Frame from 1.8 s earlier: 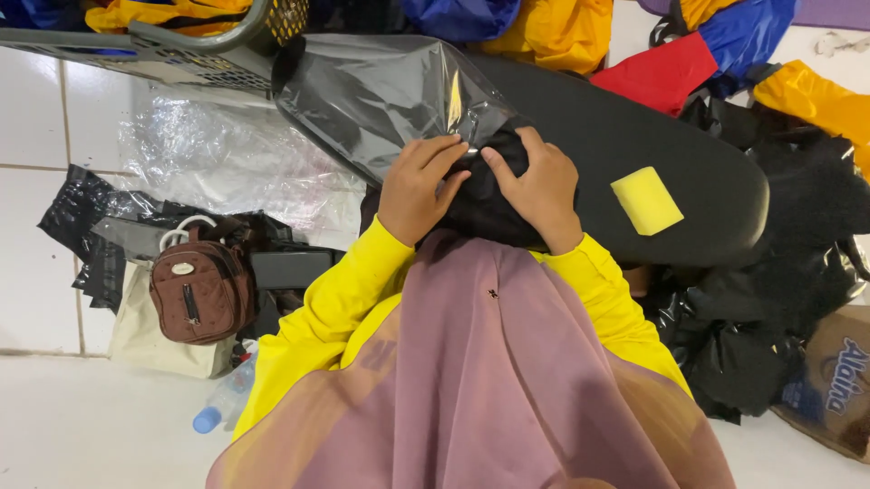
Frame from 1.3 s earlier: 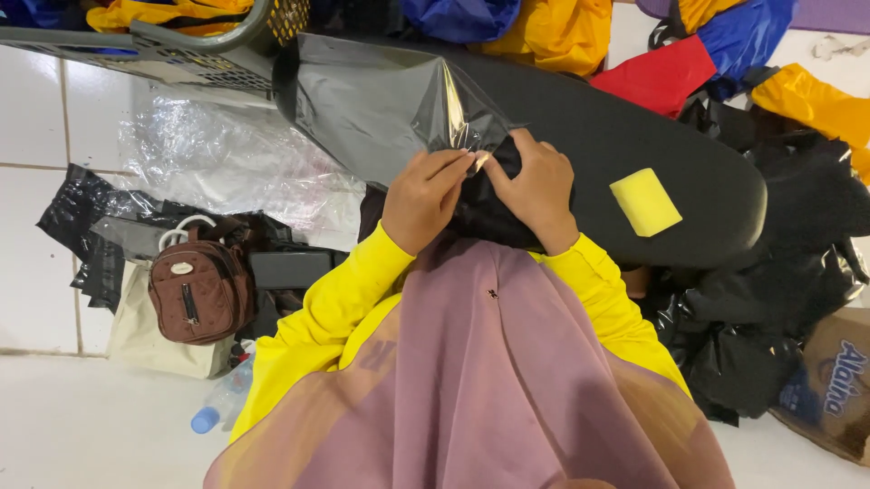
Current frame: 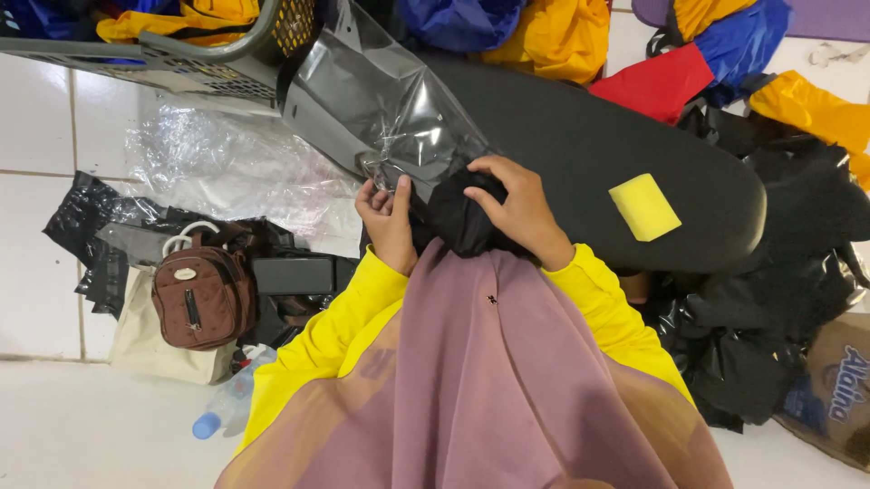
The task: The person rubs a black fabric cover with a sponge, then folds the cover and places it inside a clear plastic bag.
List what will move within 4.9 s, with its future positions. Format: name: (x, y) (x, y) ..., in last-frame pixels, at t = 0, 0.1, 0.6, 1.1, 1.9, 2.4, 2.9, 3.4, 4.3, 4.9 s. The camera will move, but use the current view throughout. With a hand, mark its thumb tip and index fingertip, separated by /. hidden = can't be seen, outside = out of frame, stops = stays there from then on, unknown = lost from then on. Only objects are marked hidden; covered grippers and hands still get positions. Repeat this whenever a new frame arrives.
black fabric cover: (465, 206) (458, 208) (448, 187) (438, 175) (435, 174) (414, 130) (409, 106) (451, 153) (441, 118) (444, 126)
clear plastic bag: (387, 109) (382, 104) (387, 112) (378, 100) (382, 110) (387, 89) (391, 87) (451, 141) (435, 112) (443, 125)
left hand: (408, 179)/(370, 179) (410, 178)/(371, 183) (416, 178)/(374, 183) (408, 178)/(402, 188) (436, 178)/(395, 155) (460, 172)/(465, 160) (447, 200)/(405, 166) (457, 223)/(456, 205) (455, 205)/(460, 186) (461, 217)/(467, 201)
right hand: (469, 187)/(470, 165) (461, 184)/(462, 165) (457, 249)/(447, 198) (463, 204)/(428, 160) (475, 204)/(435, 174) (419, 162)/(395, 133) (459, 181)/(429, 118) (478, 227)/(453, 173) (455, 195)/(433, 159) (478, 199)/(457, 159)

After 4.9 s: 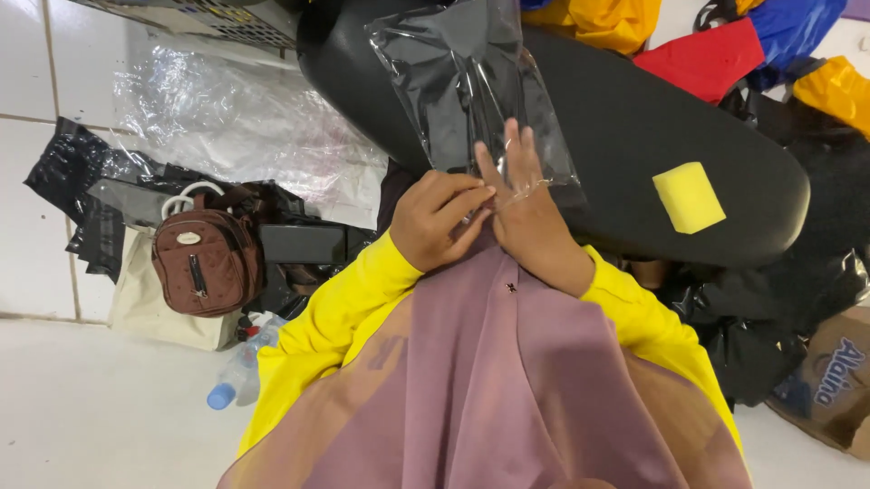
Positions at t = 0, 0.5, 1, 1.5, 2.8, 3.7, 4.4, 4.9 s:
black fabric cover: (469, 102) (453, 109) (493, 135) (507, 154) (505, 155) (503, 156) (501, 172) (521, 146)
clear plastic bag: (469, 102) (453, 109) (493, 141) (507, 154) (506, 152) (503, 156) (501, 172) (521, 146)
left hand: (482, 207)/(491, 190) (419, 170)/(426, 152) (424, 201)/(429, 193) (442, 184)/(445, 183) (526, 196)/(541, 144) (512, 149)/(508, 98) (515, 148)/(526, 97) (502, 189)/(508, 183)
right hand: (497, 183)/(480, 139) (574, 155)/(587, 120) (580, 186)/(569, 184) (584, 184)/(568, 198) (507, 185)/(537, 130) (510, 155)/(543, 104) (522, 161)/(539, 110) (519, 203)/(540, 188)

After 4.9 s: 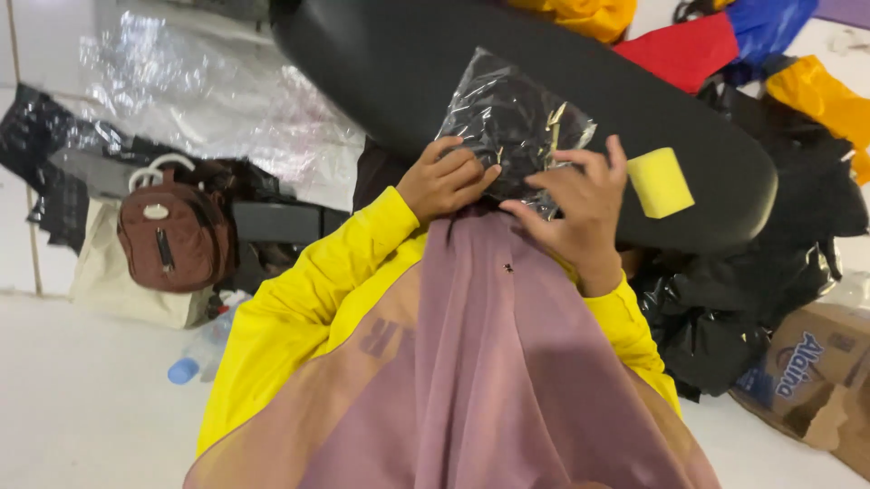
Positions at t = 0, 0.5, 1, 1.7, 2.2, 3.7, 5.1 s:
left hand: (491, 174)/(498, 169) (296, 174)/(275, 147) (235, 176)/(221, 172) (231, 167)/(218, 169) (228, 160)/(228, 167) (252, 166)/(247, 163) (533, 155)/(548, 149)
right hand: (507, 190)/(529, 175) (456, 172)/(468, 104) (463, 169)/(475, 105) stops

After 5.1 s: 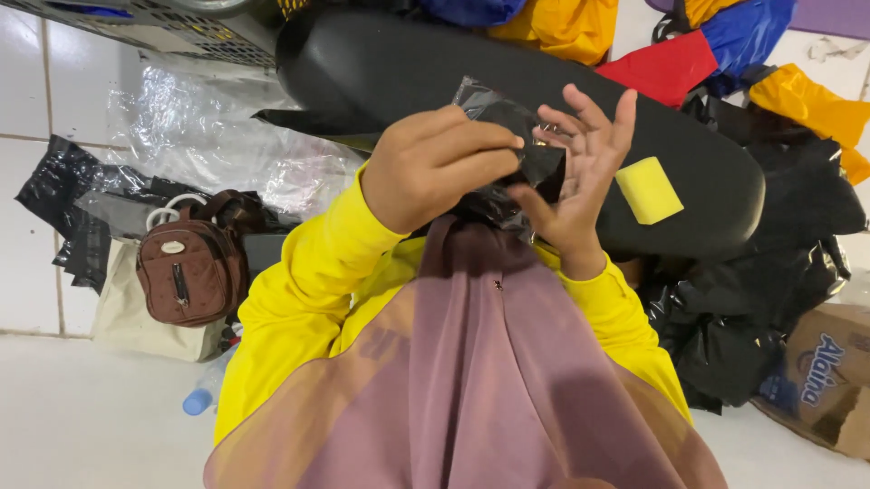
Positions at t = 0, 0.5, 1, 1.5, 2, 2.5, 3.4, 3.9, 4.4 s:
black fabric cover: (506, 160) (506, 160) (505, 200) (640, 148) (577, 153) (552, 139) (634, 131) (630, 78) (589, 41)
clear plastic bag: (506, 160) (506, 160) (505, 200) (640, 144) (580, 151) (553, 136) (634, 131) (630, 78) (589, 41)
black plastic mailer bag: (347, 129) (390, 121) (456, 128) (422, 147) (397, 160) (397, 160) (405, 165) (407, 164) (394, 104)
left hand: (495, 160)/(505, 152) (338, 135)/(355, 123) (393, 115)/(398, 126) (429, 105)/(441, 91) (525, 142)/(512, 71) (502, 112)/(492, 70) (486, 159)/(473, 130) (444, 127)/(458, 129) (483, 76)/(486, 56)
right hand: (512, 193)/(612, 96) (523, 131)/(544, 85) (516, 191)/(536, 150) (607, 171)/(664, 119) (556, 195)/(619, 135) (608, 250)/(577, 134) (587, 186)/(622, 155) (572, 141)/(600, 102) (575, 87)/(589, 50)

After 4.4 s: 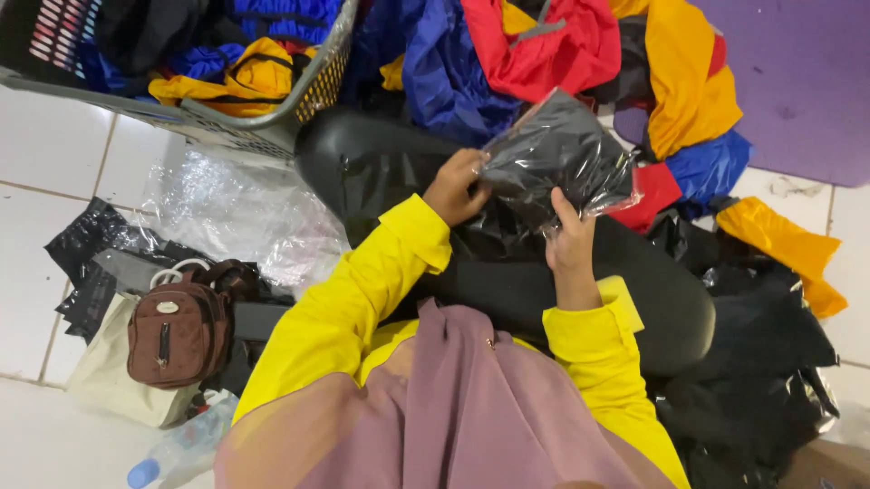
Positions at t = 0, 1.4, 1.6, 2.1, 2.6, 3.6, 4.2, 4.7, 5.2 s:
black fabric cover: (560, 160) (542, 173) (544, 171) (548, 169) (609, 172) (515, 180) (507, 208) (516, 216) (517, 239)
clear plastic bag: (560, 160) (542, 173) (544, 171) (548, 169) (609, 172) (515, 180) (507, 208) (516, 216) (517, 239)
black plastic mailer bag: (415, 197) (402, 210) (405, 206) (404, 210) (414, 207) (401, 205) (394, 206) (397, 209) (417, 194)
left hand: (487, 182)/(490, 168) (466, 193)/(470, 176) (463, 180)/(473, 174) (468, 171)/(469, 165) (436, 165)/(446, 162) (431, 174)/(454, 141) (437, 188)/(466, 147) (446, 194)/(467, 152) (481, 214)/(518, 185)
right hand: (560, 195)/(570, 169) (530, 210)/(554, 184) (528, 207)/(551, 185) (536, 202)/(553, 183) (580, 211)/(622, 197) (510, 214)/(517, 220) (510, 252)/(506, 236) (535, 253)/(541, 176) (557, 303)/(545, 198)

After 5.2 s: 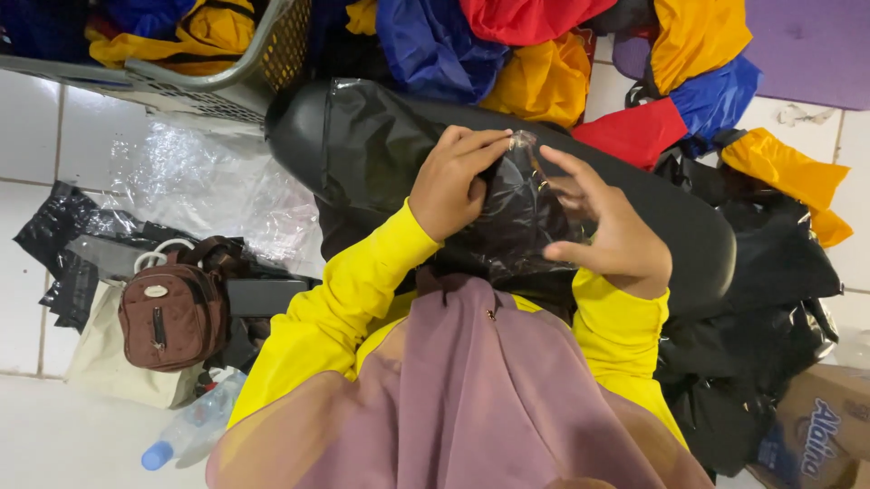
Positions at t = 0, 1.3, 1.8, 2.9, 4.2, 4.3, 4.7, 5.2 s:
black fabric cover: (517, 204) (530, 202) (506, 213) (490, 192) (522, 195) (515, 199) (513, 223) (534, 191)
clear plastic bag: (517, 204) (530, 206) (506, 217) (490, 192) (522, 195) (515, 199) (515, 227) (536, 198)
black plastic mailer bag: (401, 156) (525, 87) (502, 93) (434, 109) (427, 134) (413, 139) (432, 166) (485, 111)
left hand: (473, 174)/(514, 140) (496, 221)/(526, 196) (496, 199)/(484, 160) (462, 208)/(469, 157) (476, 208)/(482, 174) (475, 195)/(471, 156) (492, 226)/(518, 194) (487, 221)/(501, 202)
right hand: (561, 269)/(545, 152) (537, 199)/(547, 166) (554, 204)/(559, 160) (455, 255)/(482, 179) (506, 207)/(524, 171) (503, 208)/(514, 176) (498, 216)/(499, 198) (527, 217)/(529, 209)

